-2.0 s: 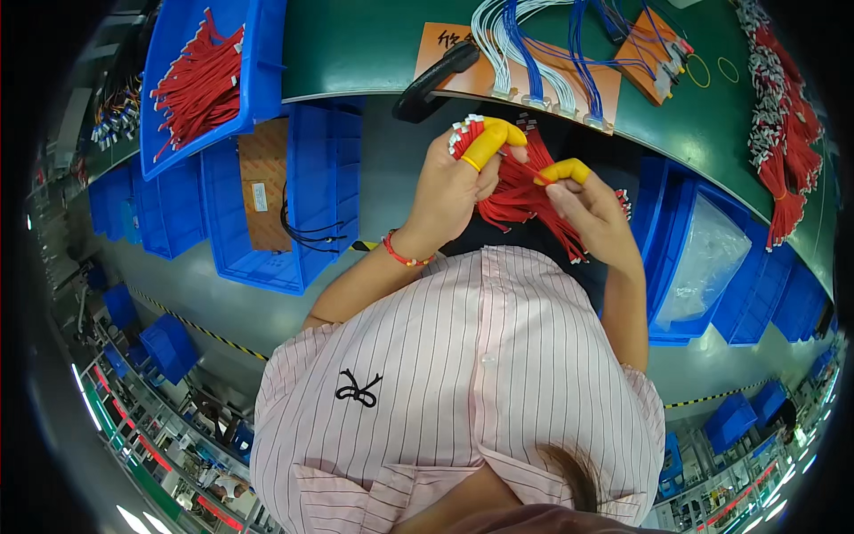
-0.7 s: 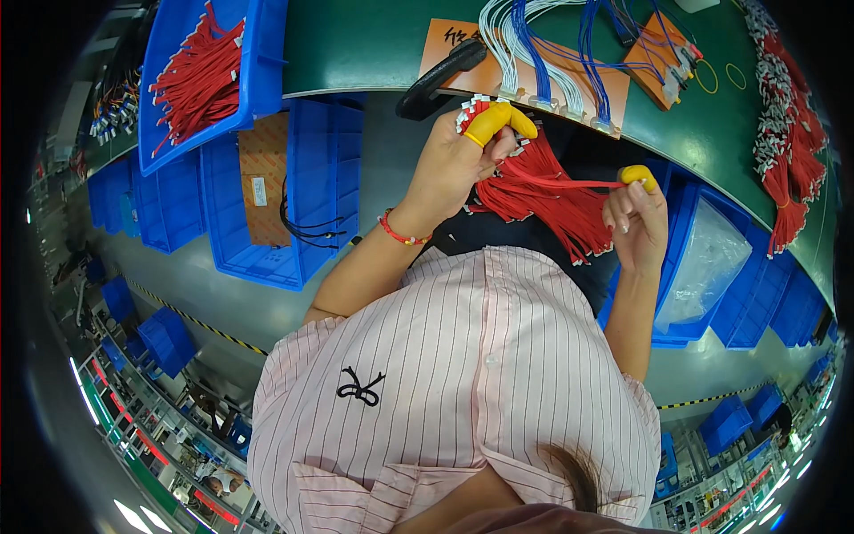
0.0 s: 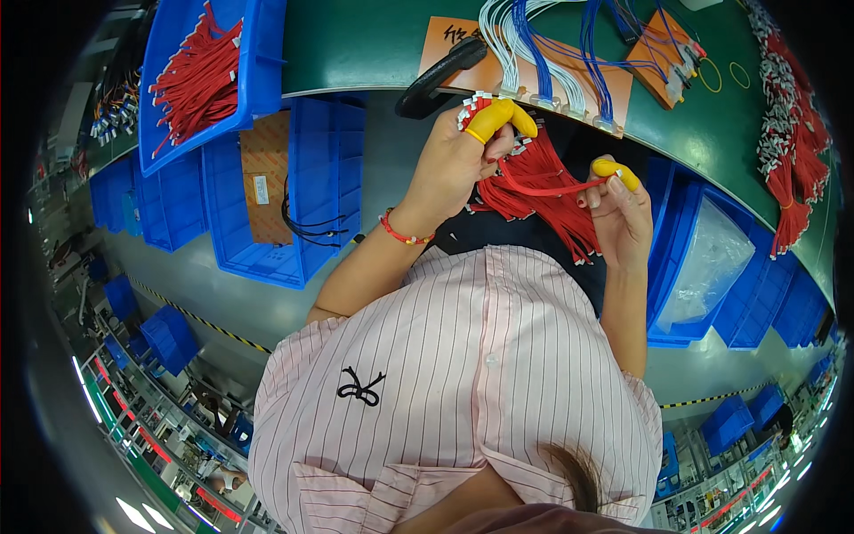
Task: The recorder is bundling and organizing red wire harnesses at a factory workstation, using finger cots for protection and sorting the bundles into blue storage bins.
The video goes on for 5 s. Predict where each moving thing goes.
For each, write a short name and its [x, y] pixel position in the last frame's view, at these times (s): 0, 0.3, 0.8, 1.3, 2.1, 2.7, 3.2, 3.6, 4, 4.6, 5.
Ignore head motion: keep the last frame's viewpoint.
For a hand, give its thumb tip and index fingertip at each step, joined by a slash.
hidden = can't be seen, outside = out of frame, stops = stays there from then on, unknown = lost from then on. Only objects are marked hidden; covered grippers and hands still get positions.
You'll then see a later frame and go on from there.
small bunch of red wire harnesses: [486, 160] [487, 162] [466, 188] [474, 188] [480, 175] [463, 181] [458, 200] [481, 200] [480, 204] [490, 203] [505, 206]
red wire harness: [536, 191] [532, 201] [524, 193] [533, 198] [544, 195] [526, 234] hidden hidden hidden hidden hidden
left hand: [496, 109]/[519, 129] [497, 104]/[524, 119] [467, 130]/[504, 131] [478, 130]/[513, 140] [490, 114]/[525, 125] [469, 121]/[496, 154] [467, 140]/[494, 137] [506, 153]/[527, 141] [506, 152]/[527, 144] [521, 160]/[534, 141] [534, 171]/[546, 153]
right hand: [617, 182]/[599, 165] [611, 179]/[589, 163] [591, 141]/[568, 132] [606, 140]/[583, 135] [611, 154]/[585, 143] [625, 191]/[578, 202] [555, 162]/[559, 159] [577, 166]/[579, 162] [549, 166]/[553, 158] [559, 172]/[560, 171] [561, 178]/[558, 171]

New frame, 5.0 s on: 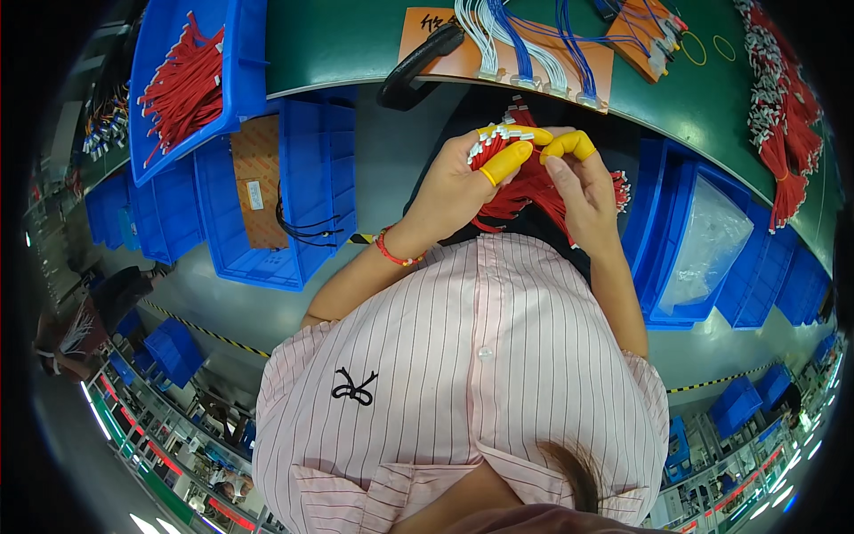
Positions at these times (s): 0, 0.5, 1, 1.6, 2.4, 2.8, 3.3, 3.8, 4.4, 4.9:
small bunch of red wire harnesses: [494, 190] [478, 187] [442, 177] [466, 175] [468, 169] [466, 169] [467, 176] [462, 179] [465, 183] [466, 166]
red wire harness: hidden [544, 131] [528, 124] [521, 180] [543, 170] [535, 184] [524, 178] [514, 169] [520, 179] [529, 182]
red wire harness: hidden hidden [575, 128] [543, 143] [657, 169] [652, 170] [633, 150] [600, 103] [616, 109] [621, 119]
left hand: [521, 152]/[533, 134] [491, 130]/[506, 137] [401, 103]/[450, 87] [472, 104]/[500, 106] [477, 100]/[503, 103] [475, 93]/[497, 99] [456, 98]/[495, 98] [446, 105]/[483, 104] [450, 106]/[488, 107] [460, 96]/[499, 100]
right hand: [550, 158]/[546, 152] [567, 155]/[560, 139] [623, 159]/[610, 143] [557, 167]/[556, 161] [641, 181]/[613, 157] [625, 183]/[599, 167] [592, 126]/[576, 127] [584, 119]/[561, 114] [595, 116]/[568, 120] [594, 118]/[573, 118]

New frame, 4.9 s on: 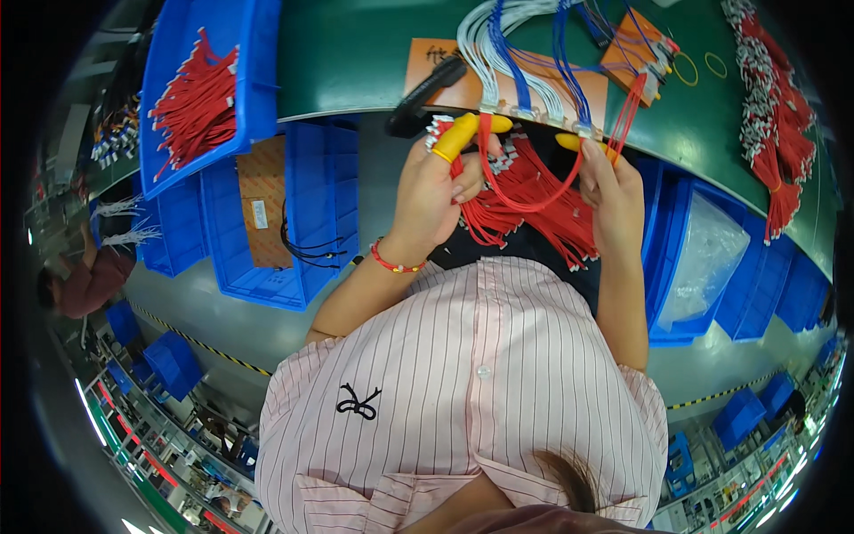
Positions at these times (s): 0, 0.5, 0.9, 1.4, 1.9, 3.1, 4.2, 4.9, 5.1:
small bunch of red wire harnesses: [467, 194] [475, 195] [482, 210] [479, 205] [473, 206] [477, 196] [474, 215] [476, 211] [475, 193]
red wire harness: [615, 144] [618, 144] [621, 169] [507, 219] [501, 236] [512, 220] [514, 204] [521, 208] [529, 205]
left hand: [461, 125]/[498, 129] [489, 120]/[513, 140] [495, 147]/[526, 152] [485, 140]/[515, 136] [483, 141]/[502, 148] [479, 113]/[509, 130] [484, 157]/[515, 167] [486, 151]/[518, 162] [476, 128]/[507, 136]
right hand: [589, 144]/[569, 144] [589, 146]/[568, 145] [605, 194]/[583, 187] [536, 216]/[517, 226] [550, 284]/[541, 271] [581, 177]/[549, 171] [584, 145]/[551, 145] [596, 140]/[569, 145] [595, 143]/[562, 143]

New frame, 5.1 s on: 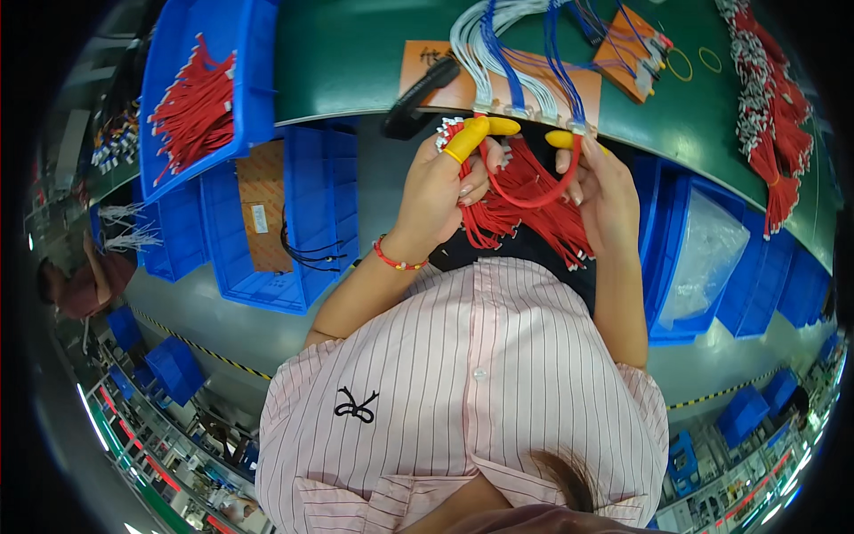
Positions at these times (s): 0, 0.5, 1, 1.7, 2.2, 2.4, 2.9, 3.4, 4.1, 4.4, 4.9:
small bunch of red wire harnesses: [471, 194] [473, 189] [470, 218] [387, 247] [281, 241] [242, 246] [212, 224] [200, 103] [196, 110] stops
red wire harness: [526, 204] [526, 203] [526, 261] hidden hidden hidden hidden hidden hidden hidden hidden
red wire harness: hidden hidden hidden hidden [465, 206] [457, 232] [440, 219] [457, 221] [472, 197] [494, 212] [537, 185]
left hand: [471, 129]/[502, 136] [481, 119]/[507, 137] [431, 121]/[472, 142] [255, 197]/[311, 231] [118, 301]/[137, 320] [84, 363]/[95, 388] [67, 325]/[86, 335] [220, 64]/[205, 39] [412, 166]/[450, 167] [451, 142]/[480, 138] [472, 126]/[496, 133]
right hand: [590, 141]/[557, 143] [582, 138]/[548, 148] [486, 253]/[498, 181] [510, 202]/[517, 183] [514, 203]/[518, 193] [499, 216]/[508, 192] [458, 232]/[451, 219] [470, 226]/[468, 216] [527, 228]/[525, 220] [536, 240]/[538, 230] [622, 190]/[608, 179]

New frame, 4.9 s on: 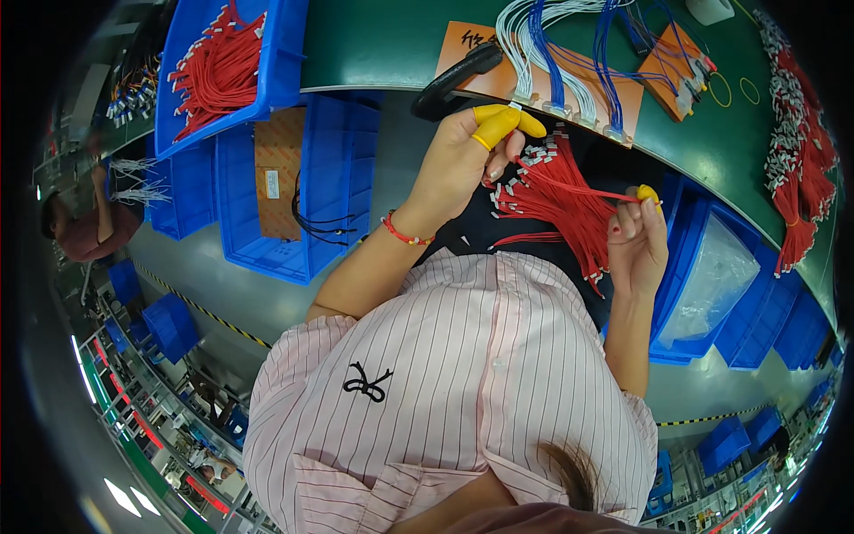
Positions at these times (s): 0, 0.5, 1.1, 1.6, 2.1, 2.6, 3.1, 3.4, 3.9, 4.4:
red wire harness: [563, 186] [547, 205] [547, 210] [546, 211] [547, 211] [546, 214] [548, 199] [549, 211] [397, 185] [489, 166]
red wire harness: [544, 238] [544, 238] [544, 238] [544, 238] [544, 238] [544, 238] [544, 238] [544, 238] [524, 221] [533, 185]
left hand: [506, 116]/[529, 127] [512, 113]/[536, 124] [489, 121]/[517, 129] [492, 126]/[519, 128] [495, 126]/[521, 128] [505, 119]/[528, 129] [508, 107]/[536, 124] [507, 116]/[532, 140] [433, 134]/[449, 128] [528, 160]/[549, 150]
right hand: [647, 204]/[635, 190] [617, 163]/[591, 156] [620, 150]/[593, 149] [614, 152]/[591, 151] [614, 150]/[590, 150] [618, 151]/[589, 148] [608, 152]/[580, 150] [603, 161]/[575, 166] [517, 225]/[522, 214] [544, 164]/[530, 166]

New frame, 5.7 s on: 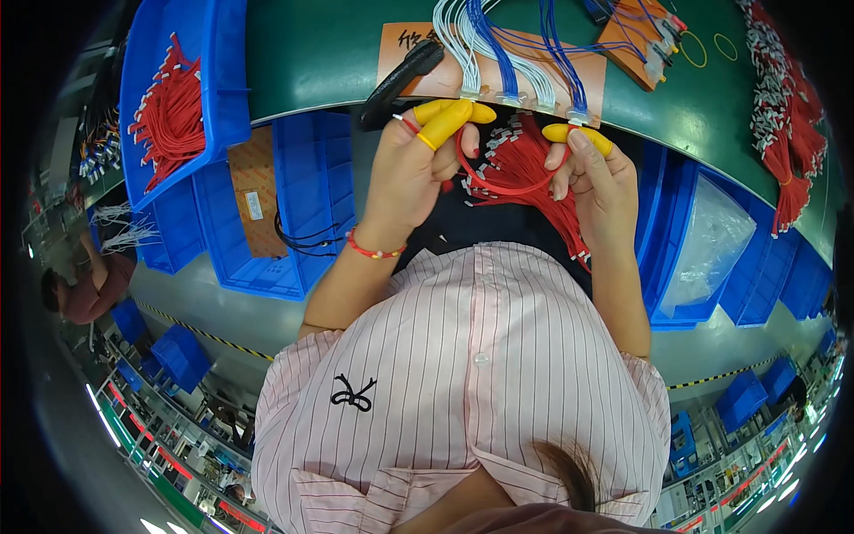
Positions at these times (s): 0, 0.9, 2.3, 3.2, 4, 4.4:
red wire harness: [427, 160] [407, 156] [391, 180] [393, 172] [402, 174] [450, 188]
red wire harness: [507, 191] [508, 184] [412, 182] [399, 159] [413, 165] [466, 176]
left hand: [451, 110]/[481, 115] [450, 132]/[469, 138] [350, 136]/[388, 128] [412, 156]/[420, 139] [438, 159]/[449, 143] [494, 166]/[510, 139]
right hand: [583, 137]/[552, 136] [577, 134]/[555, 133] [518, 205]/[550, 137] [501, 205]/[509, 178] [480, 204]/[480, 196] [507, 170]/[498, 159]

